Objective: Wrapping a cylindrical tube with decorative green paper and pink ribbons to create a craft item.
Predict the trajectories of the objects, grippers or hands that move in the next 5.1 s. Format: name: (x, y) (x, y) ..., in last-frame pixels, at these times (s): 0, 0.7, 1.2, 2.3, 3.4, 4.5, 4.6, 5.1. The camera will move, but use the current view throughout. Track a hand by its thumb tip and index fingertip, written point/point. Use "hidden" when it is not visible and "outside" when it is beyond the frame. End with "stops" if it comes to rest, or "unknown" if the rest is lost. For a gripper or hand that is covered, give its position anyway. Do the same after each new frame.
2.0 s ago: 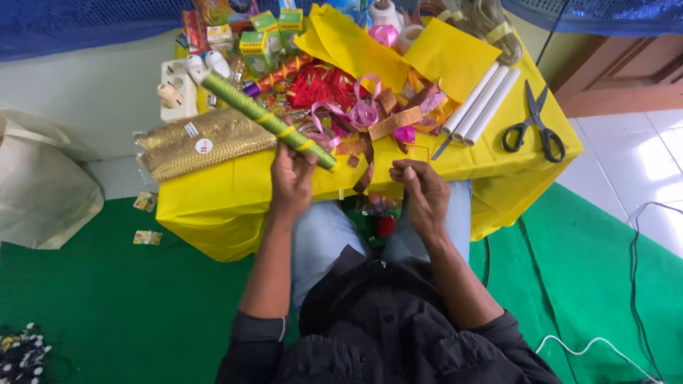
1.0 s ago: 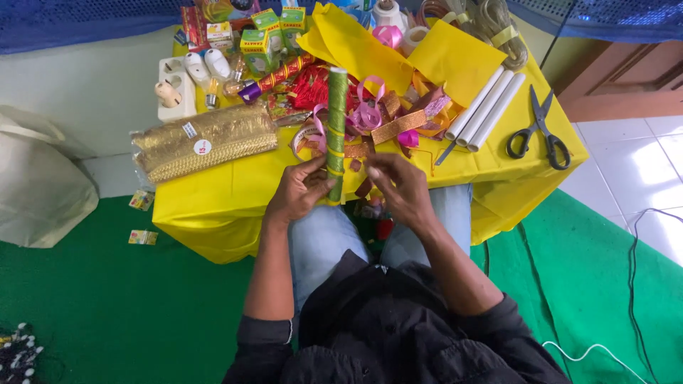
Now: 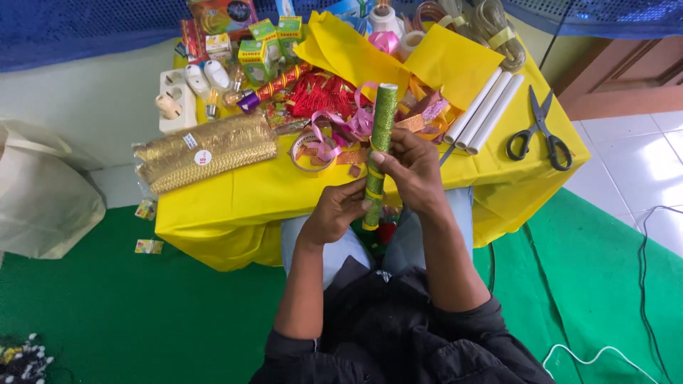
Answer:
green glitter tube with yellow spiral ribbon: (379, 155) (377, 153) (304, 132) (287, 167) (283, 153) (274, 125) stops
left hand: (370, 208)/(375, 179) (374, 205)/(374, 177) (339, 175)/(332, 152) (332, 180)/(304, 149) (337, 173)/(312, 148) (318, 158)/(299, 135) stops
right hand: (369, 154)/(372, 140) (368, 154)/(378, 131) (355, 183)/(348, 163) (349, 190)/(346, 171) (349, 180)/(347, 166) (421, 126)/(416, 117) (418, 124)/(414, 114) (409, 128)/(402, 120)

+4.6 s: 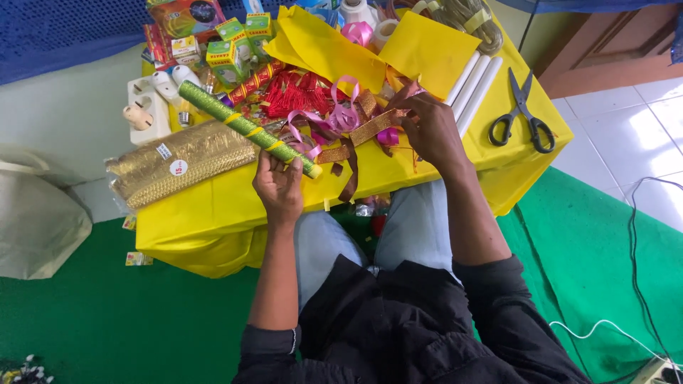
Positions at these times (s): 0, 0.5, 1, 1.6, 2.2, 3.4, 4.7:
green glitter tube with yellow spiral ribbon: (250, 129) (252, 128) (250, 128) (251, 130) (251, 129) (248, 103) (294, 104)
shiny magenta ribbon piece: (388, 135) (388, 135) (388, 135) (385, 137) (401, 124) (388, 99) (363, 119)
left hand: (302, 159)/(279, 136) (303, 160)/(279, 135) (303, 160)/(279, 135) (304, 160)/(281, 138) (303, 160)/(282, 138) (309, 141)/(291, 110) (327, 138)/(320, 113)
right hand: (400, 116)/(395, 106) (392, 120)/(384, 113) (405, 113)/(398, 106) (399, 142)/(389, 136) (419, 131)/(407, 122) (404, 104)/(397, 111) (379, 126)/(372, 129)

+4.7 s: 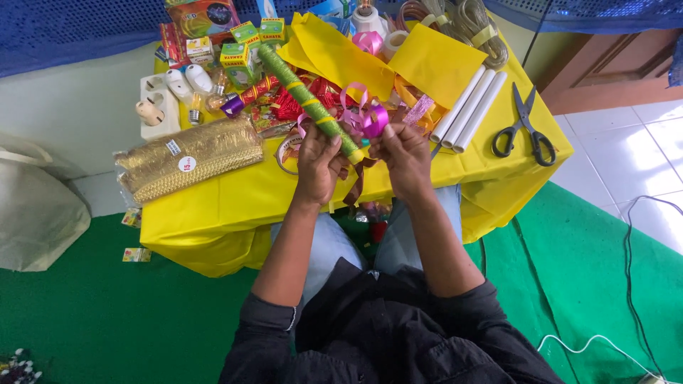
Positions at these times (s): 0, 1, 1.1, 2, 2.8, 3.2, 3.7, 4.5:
green glitter tube with yellow spiral ribbon: (309, 102) (291, 104) (294, 103) (311, 111) (292, 117) (294, 115) (288, 117) (302, 108)
shiny magenta ribbon piece: (375, 121) (367, 137) (367, 140) (374, 139) (357, 153) (362, 150) (360, 152) (363, 162)
left hand: (340, 137)/(333, 112) (337, 146)/(324, 134) (342, 147)/(328, 134) (334, 150)/(336, 129) (336, 154)/(319, 128) (352, 166)/(313, 126) (349, 164)/(310, 128) (358, 170)/(315, 132)
right hand: (390, 128)/(383, 131) (405, 137)/(387, 151) (400, 141)/(386, 152) (386, 137)/(379, 133) (361, 171)/(355, 162) (363, 168)/(358, 157) (363, 168)/(355, 159) (368, 166)/(363, 165)

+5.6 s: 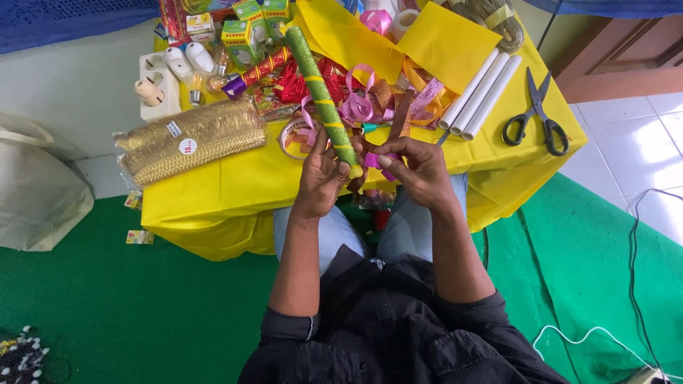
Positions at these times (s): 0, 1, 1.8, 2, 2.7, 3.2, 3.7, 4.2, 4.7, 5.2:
green glitter tube with yellow spiral ribbon: (323, 101) (330, 107) (339, 111) (340, 111) (342, 113) (334, 110) (312, 102) (301, 117) (300, 132) (287, 149)
shiny magenta ribbon piece: (379, 162) (372, 175) (375, 175) (377, 174) (380, 173) (389, 171) (365, 154) (366, 143) (376, 181) (378, 158)
left hand: (346, 164)/(329, 118) (345, 169)/(334, 122) (357, 175)/(342, 126) (357, 175)/(342, 126) (359, 175)/(345, 126) (361, 172)/(342, 126) (354, 153)/(328, 115) (357, 152)/(333, 127) (367, 158)/(338, 124) (353, 149)/(329, 135)
right hand: (384, 162)/(377, 155) (377, 172)/(372, 168) (379, 177)/(372, 173) (376, 179)/(369, 175) (379, 180)/(371, 177) (377, 174)/(367, 168) (364, 170)/(359, 162) (357, 165)/(365, 147) (373, 162)/(377, 150) (369, 166)/(372, 143)

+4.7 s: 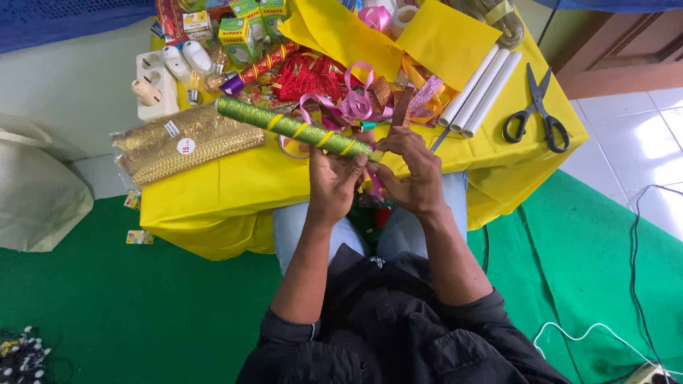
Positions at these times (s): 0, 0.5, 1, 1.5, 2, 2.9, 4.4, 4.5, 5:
green glitter tube with yellow spiral ribbon: (298, 130) (285, 147) (284, 152) (285, 154) (294, 146) (305, 132) (304, 148) (297, 148) (278, 153)
shiny magenta ribbon piece: (375, 179) (377, 156) (368, 163) (367, 164) (386, 159) (387, 161) (373, 166) (369, 161) (360, 148)
left hand: (366, 156)/(336, 122) (352, 147)/(327, 133) (348, 147)/(326, 135) (352, 148)/(326, 135) (361, 160)/(340, 144) (364, 162)/(345, 147) (359, 168)/(340, 144) (355, 161)/(334, 142) (341, 151)/(317, 139)
right hand: (372, 160)/(376, 148) (368, 164)/(371, 140) (362, 166)/(356, 157) (368, 167)/(361, 162) (377, 157)/(372, 156) (380, 160)/(375, 157) (372, 172)/(367, 174) (369, 170)/(363, 172) (368, 171)/(365, 164)

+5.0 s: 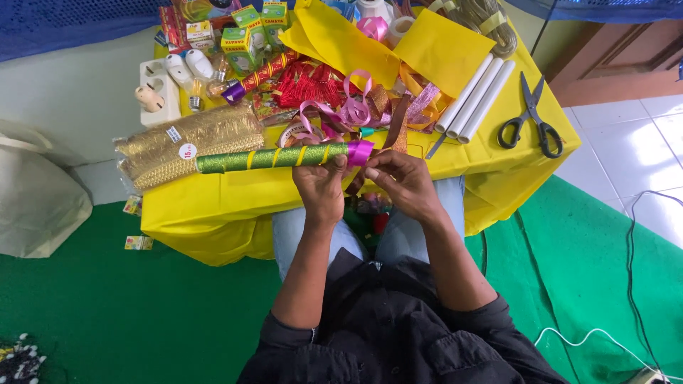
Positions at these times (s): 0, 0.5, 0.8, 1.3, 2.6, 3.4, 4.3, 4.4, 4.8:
green glitter tube with yellow spiral ribbon: (280, 158) (288, 167) (285, 165) (292, 164) (299, 165) (294, 177) (296, 202) (299, 205) (309, 212)
shiny magenta ribbon piece: (360, 153) (371, 159) (366, 161) (374, 163) (374, 157) (372, 163) (372, 171) (376, 174) (376, 176)
left hand: (341, 156)/(318, 144) (357, 160)/(329, 151) (348, 156)/(324, 150) (360, 161)/(336, 155) (369, 171)/(346, 153) (368, 172)/(340, 161) (372, 181)/(349, 176) (378, 184)/(354, 178) (381, 180)/(370, 170)
right hand: (367, 175)/(365, 169) (371, 172)/(374, 165) (367, 173)/(371, 173) (380, 169)/(383, 176) (377, 162)/(390, 150) (374, 169)/(383, 160) (382, 168)/(380, 167) stops

